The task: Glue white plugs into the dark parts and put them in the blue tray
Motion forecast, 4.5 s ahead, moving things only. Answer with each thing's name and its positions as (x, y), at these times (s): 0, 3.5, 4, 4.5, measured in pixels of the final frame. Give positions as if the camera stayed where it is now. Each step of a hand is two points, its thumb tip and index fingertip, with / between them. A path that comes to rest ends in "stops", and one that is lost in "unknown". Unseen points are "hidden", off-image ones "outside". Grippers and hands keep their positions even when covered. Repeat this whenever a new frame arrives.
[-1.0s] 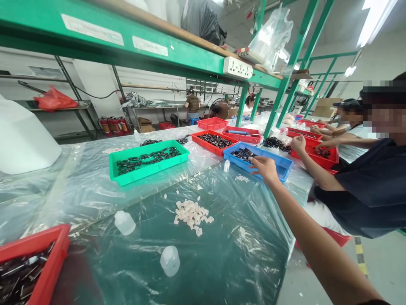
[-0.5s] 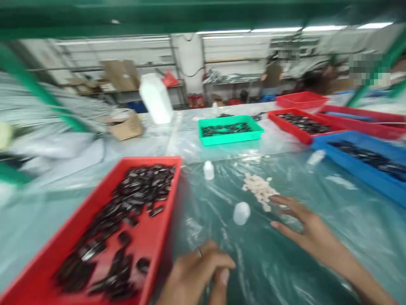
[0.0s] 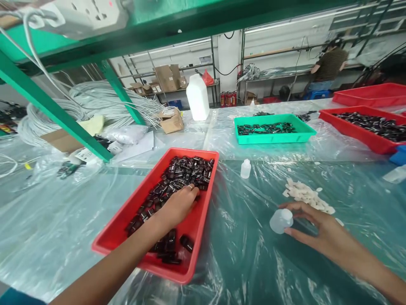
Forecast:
translucent glue squeeze bottle: (281, 221) hidden (313, 215) (309, 218)

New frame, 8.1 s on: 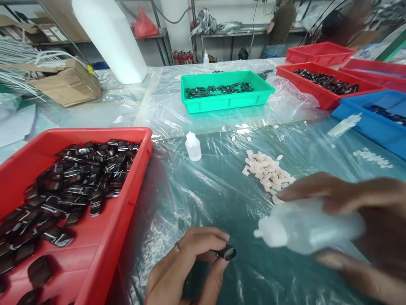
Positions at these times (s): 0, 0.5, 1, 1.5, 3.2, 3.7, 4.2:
translucent glue squeeze bottle: (308, 227) (240, 209) (241, 218) stops
right hand: (309, 240)/(322, 213) (238, 228)/(237, 197) (287, 185)/(285, 179) outside (337, 156)/(321, 157) outside outside

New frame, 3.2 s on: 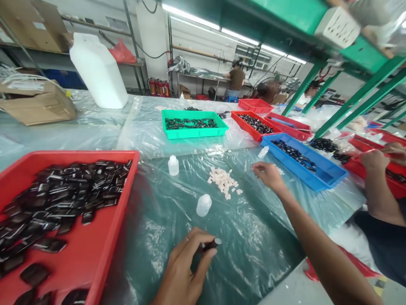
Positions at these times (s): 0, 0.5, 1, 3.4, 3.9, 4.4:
translucent glue squeeze bottle: (204, 205) (204, 205) (204, 205) (204, 205) (194, 211) (204, 203)
right hand: (247, 169)/(244, 170) (225, 244)/(222, 246) (224, 251)/(221, 251) (278, 153)/(272, 155) (194, 217)/(193, 204) (207, 199)/(198, 192)

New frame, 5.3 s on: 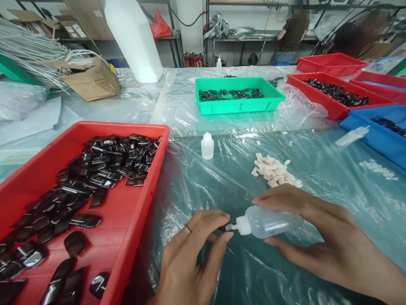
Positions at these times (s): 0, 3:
translucent glue squeeze bottle: (268, 222) (298, 228)
glossy dark plastic part: (225, 228) (231, 234)
left hand: (223, 234)/(233, 222) (236, 241)/(236, 236)
right hand: (271, 232)/(258, 209) (294, 231)/(286, 212)

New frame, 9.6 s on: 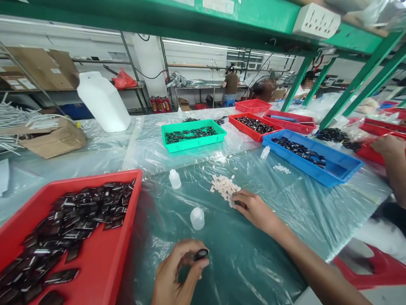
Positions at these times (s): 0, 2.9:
right hand: (233, 204)/(232, 201) (268, 165)/(272, 161)

